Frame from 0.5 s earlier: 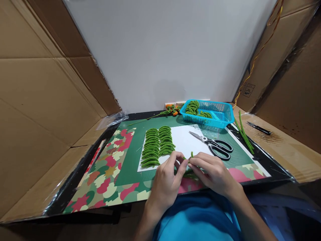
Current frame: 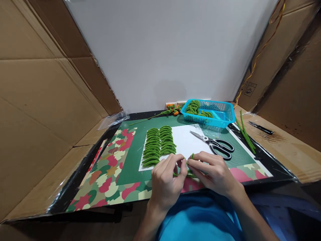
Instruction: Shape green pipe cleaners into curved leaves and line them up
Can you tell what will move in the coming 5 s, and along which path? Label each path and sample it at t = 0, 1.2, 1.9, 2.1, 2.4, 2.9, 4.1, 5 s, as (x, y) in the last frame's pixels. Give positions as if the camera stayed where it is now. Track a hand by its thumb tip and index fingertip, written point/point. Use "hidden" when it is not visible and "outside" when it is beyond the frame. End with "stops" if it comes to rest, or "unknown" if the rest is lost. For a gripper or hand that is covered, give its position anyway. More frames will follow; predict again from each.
right hand: (191, 166)/(186, 166) (192, 168)/(188, 170) (191, 165)/(189, 167) (191, 166)/(189, 167) (193, 166)/(188, 167) (197, 163)/(188, 168) (194, 165)/(191, 172) (192, 166)/(186, 167)

